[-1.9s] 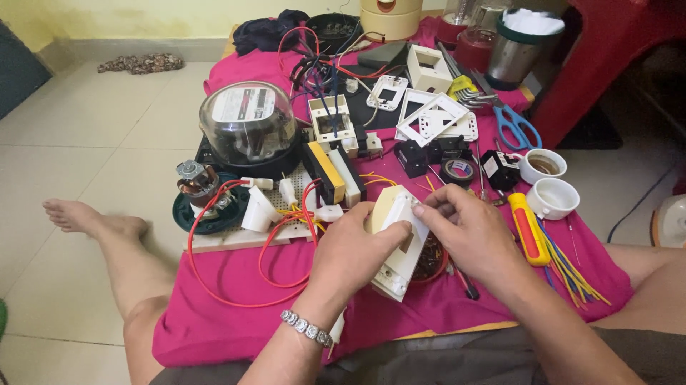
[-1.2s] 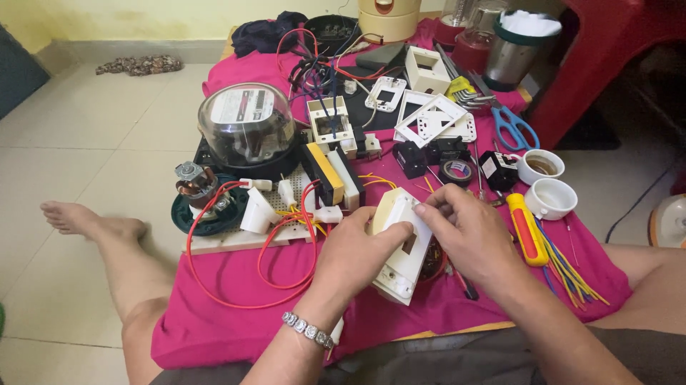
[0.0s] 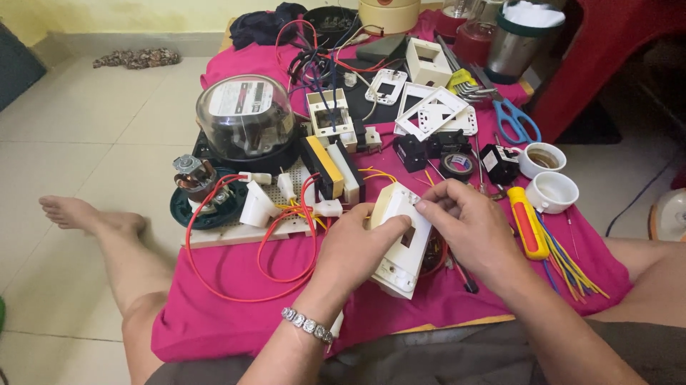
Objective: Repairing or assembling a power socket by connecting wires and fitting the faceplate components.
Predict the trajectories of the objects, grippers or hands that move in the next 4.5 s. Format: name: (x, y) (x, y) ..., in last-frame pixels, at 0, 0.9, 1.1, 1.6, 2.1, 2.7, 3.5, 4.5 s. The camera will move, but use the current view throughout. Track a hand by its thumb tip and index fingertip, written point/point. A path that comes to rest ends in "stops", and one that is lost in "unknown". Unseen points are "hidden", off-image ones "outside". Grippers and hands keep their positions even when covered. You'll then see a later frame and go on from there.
white socket box with faceplate: (399, 238) (391, 210) (392, 209) (393, 207) (401, 200) stops
left hand: (412, 225)/(384, 215) (382, 190)/(369, 191) (383, 189)/(370, 190) (385, 186)/(375, 193) (390, 197)/(382, 203) (389, 194)/(384, 203) (353, 178)/(381, 199) (401, 201)/(381, 195)
right hand: (419, 210)/(422, 205) (395, 215)/(408, 194) (394, 214)/(408, 193) (396, 212)/(406, 187) (404, 200)/(414, 183) stops

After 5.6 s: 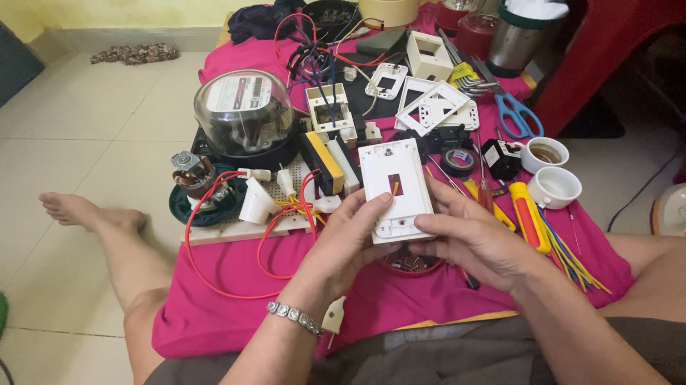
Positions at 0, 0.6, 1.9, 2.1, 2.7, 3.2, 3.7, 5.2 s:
white socket box with faceplate: (396, 190) (395, 194) (361, 206) (360, 207) (356, 207) (356, 208) (357, 209) (382, 193)
left hand: (391, 189)/(376, 190) (389, 194)/(374, 194) (356, 213)/(354, 193) (355, 214)/(354, 194) (346, 213)/(352, 199) (347, 213)/(352, 197) (350, 212)/(355, 196) (386, 194)/(361, 194)
right hand: (413, 221)/(410, 175) (410, 227)/(407, 177) (439, 215)/(434, 196) (449, 220)/(443, 211) (440, 238)/(434, 229) (441, 240)/(427, 235) (431, 240)/(425, 236) (417, 220)/(417, 208)

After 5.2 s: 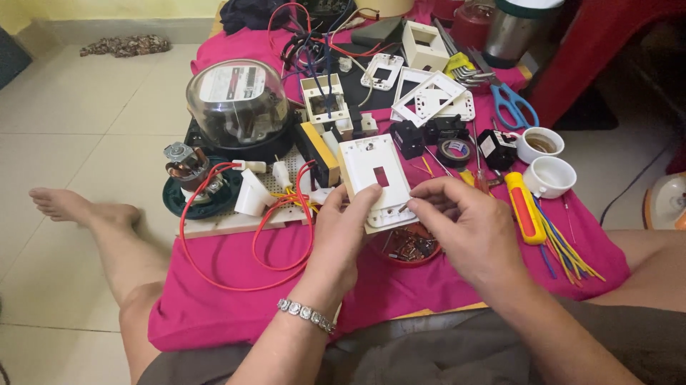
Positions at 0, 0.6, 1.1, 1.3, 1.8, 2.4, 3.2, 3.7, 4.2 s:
white socket box with faceplate: (377, 182) (376, 180) (378, 178) (376, 179) (375, 177) (377, 180) (376, 177) (372, 172) (373, 168)
left hand: (381, 182)/(356, 184) (384, 187)/(360, 184) (392, 191)/(360, 177) (388, 191)/(357, 179) (384, 192)/(354, 179) (390, 195)/(356, 176) (388, 198)/(354, 177) (391, 199)/(356, 181) (396, 201)/(360, 179)
right hand: (412, 208)/(412, 196) (404, 210)/(406, 203) (402, 207)/(415, 224) (392, 227)/(411, 227) (395, 216)/(415, 234) (403, 222)/(414, 226) (402, 220)/(407, 233) (404, 209)/(406, 230) (407, 212)/(413, 219)

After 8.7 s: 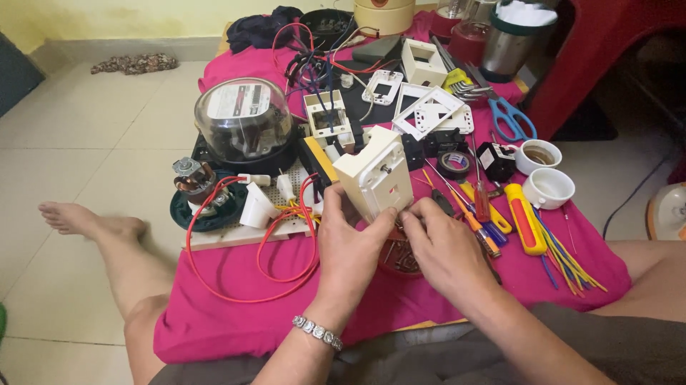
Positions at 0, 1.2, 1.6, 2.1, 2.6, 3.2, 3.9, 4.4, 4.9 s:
white socket box with faceplate: (375, 178) (375, 176) (367, 178) (375, 183) (393, 189) (389, 196) (384, 201) (380, 203) (412, 190)
left hand: (396, 213)/(361, 188) (399, 214)/(361, 186) (393, 214)/(355, 190) (396, 207)/(363, 191) (407, 231)/(380, 215) (397, 232)/(385, 231) (400, 239)/(367, 209) (405, 241)/(374, 214) (397, 237)/(391, 245)
right hand: (406, 218)/(405, 226) (408, 215)/(406, 228) (407, 202)/(402, 228) (398, 200)/(402, 193) (409, 206)/(423, 189) (406, 213)/(418, 188) (409, 219)/(412, 190) (401, 222)/(408, 174) (444, 192)/(442, 169)

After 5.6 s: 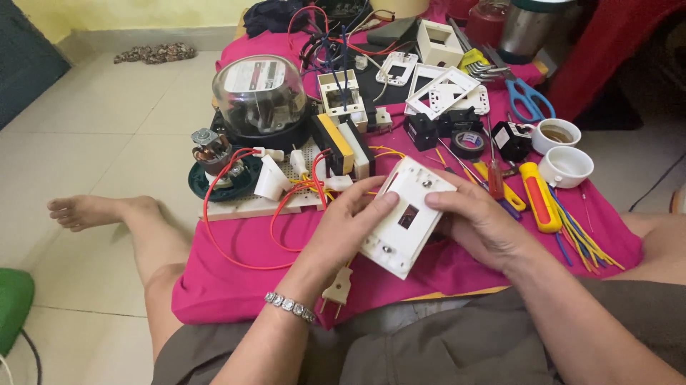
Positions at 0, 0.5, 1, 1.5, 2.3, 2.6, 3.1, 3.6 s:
white socket box with faceplate: (407, 217) (381, 187) (378, 187) stops
left hand: (393, 198)/(385, 179) (388, 166)/(353, 157) (386, 167)/(351, 157) (385, 166)/(355, 158) (383, 167)/(354, 159) (383, 167)/(356, 159) (380, 168)/(354, 161) (376, 170)/(354, 165)
right hand: (426, 199)/(410, 168) (411, 191)/(402, 166) (394, 205)/(398, 164) (395, 204)/(399, 162) (394, 205)/(399, 165) (395, 202)/(399, 164) (396, 202)/(396, 166) (393, 212)/(392, 164)

